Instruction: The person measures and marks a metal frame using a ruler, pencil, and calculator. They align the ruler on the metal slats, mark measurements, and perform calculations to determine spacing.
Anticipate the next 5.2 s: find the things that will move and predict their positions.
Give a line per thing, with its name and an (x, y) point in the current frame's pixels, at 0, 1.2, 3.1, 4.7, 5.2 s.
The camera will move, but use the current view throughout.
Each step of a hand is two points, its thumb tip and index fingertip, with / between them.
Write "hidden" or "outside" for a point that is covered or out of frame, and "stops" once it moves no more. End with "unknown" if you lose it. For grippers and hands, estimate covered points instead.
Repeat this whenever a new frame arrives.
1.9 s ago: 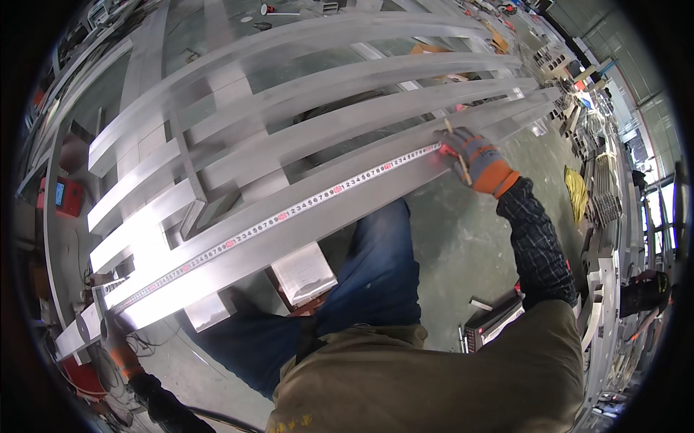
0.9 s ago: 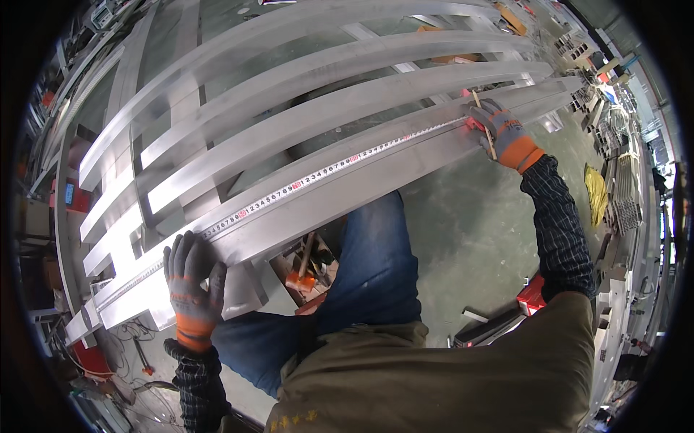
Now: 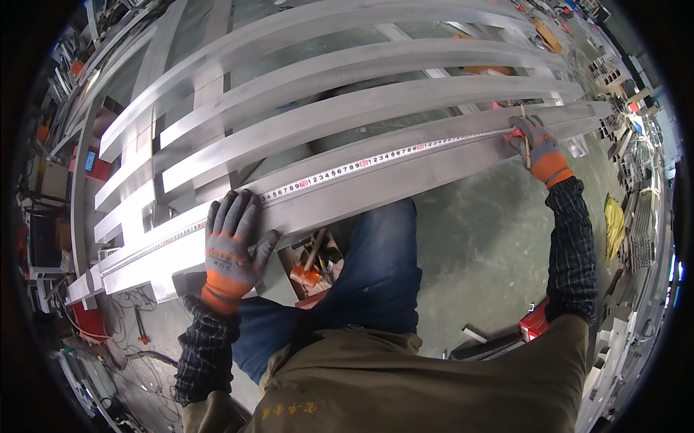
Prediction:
red tape measure: (517, 135) (525, 133) (493, 152) (512, 141) (522, 143)
wooden pencil: (526, 136) (491, 176) hidden (530, 146) (531, 146)
left hand: (267, 236)/(253, 198) (268, 243)/(260, 204) (111, 265)/(111, 262) (106, 277)/(111, 274) (108, 276)/(110, 271)
right hand: (520, 144)/(513, 119) (469, 179)/(483, 143) (532, 131)/(525, 112) (517, 146)/(534, 124) (523, 147)/(531, 127)

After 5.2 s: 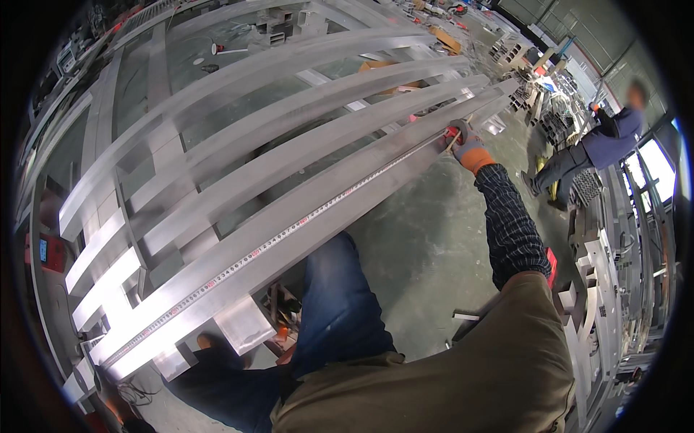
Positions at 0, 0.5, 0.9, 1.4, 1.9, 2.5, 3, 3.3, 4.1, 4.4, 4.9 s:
wooden pencil: (457, 137) (462, 137) (467, 132) (352, 167) (324, 223) (306, 366) (192, 413) (213, 374) (203, 390) (184, 418) outside
silver desk calculator: (91, 347) (91, 347) (91, 347) (91, 347) (109, 346) (107, 383) (214, 419) (213, 392) (195, 394) (180, 399) (173, 393)
left hand: (97, 368)/(97, 363) (100, 370)/(99, 365) (99, 363)/(97, 357) (106, 388)/(100, 386) (104, 373)/(113, 368) (100, 418)/(98, 413) (163, 432)/(152, 418) outside/(163, 405) outside/(171, 412) (155, 431)/(168, 413) (164, 432)/(158, 411)
right hand: (450, 141)/(452, 123) (453, 138)/(458, 119) (459, 129)/(461, 110) (335, 168)/(326, 148) (303, 218)/(291, 198) (277, 363)/(268, 331) (171, 415)/(151, 394) (179, 368)/(171, 355) (176, 386)/(163, 361) (169, 410)/(160, 398) outside

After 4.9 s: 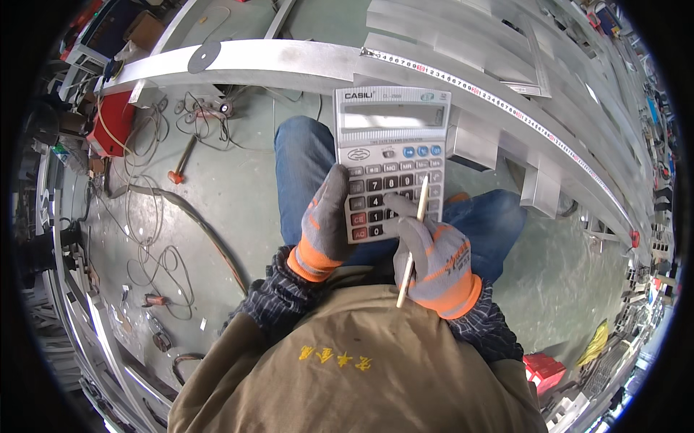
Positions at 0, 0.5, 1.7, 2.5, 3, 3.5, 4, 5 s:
wooden pencil: (413, 240) (431, 255) (409, 232) (399, 238) (382, 217) (478, 128) (400, 104) (444, 109)
silver desk calculator: (391, 165) (383, 155) (350, 148) (340, 138) (339, 133) (279, 122) (280, 102) (287, 123)
left hand: (351, 186)/(360, 160) (340, 171)/(364, 155) (307, 168)/(332, 156) (299, 159)/(316, 150) (304, 161)/(316, 140) (229, 149)/(259, 127) (231, 129)/(261, 107) unknown
right hand: (413, 244)/(397, 219) (422, 252)/(412, 234) (405, 243)/(394, 219) (384, 231)/(370, 216) (370, 217)/(349, 197) (450, 112)/(442, 93) (385, 96)/(373, 62) (416, 92)/(417, 83)

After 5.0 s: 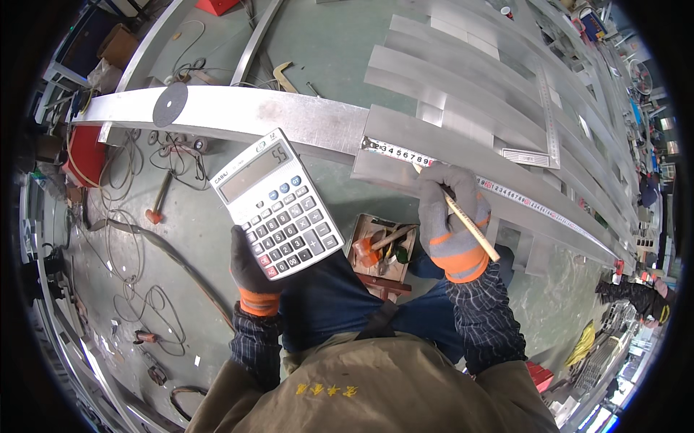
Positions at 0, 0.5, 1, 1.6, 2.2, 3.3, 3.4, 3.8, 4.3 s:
wooden pencil: (458, 212) (452, 210) (447, 210) (446, 209) (462, 209) (403, 336) (396, 330) (410, 337) (428, 345)
silver desk calculator: (275, 200) (278, 206) (279, 206) (279, 207) (276, 206) (358, 222) (365, 230) (354, 229) (356, 221)
right hand: (427, 187)/(430, 177) (420, 189)/(424, 178) (413, 192)/(419, 180) (414, 193)/(418, 181) (430, 189)/(429, 182) (387, 331)/(374, 319) (390, 328)/(374, 312) (404, 332)/(392, 320) (408, 327)/(406, 320)

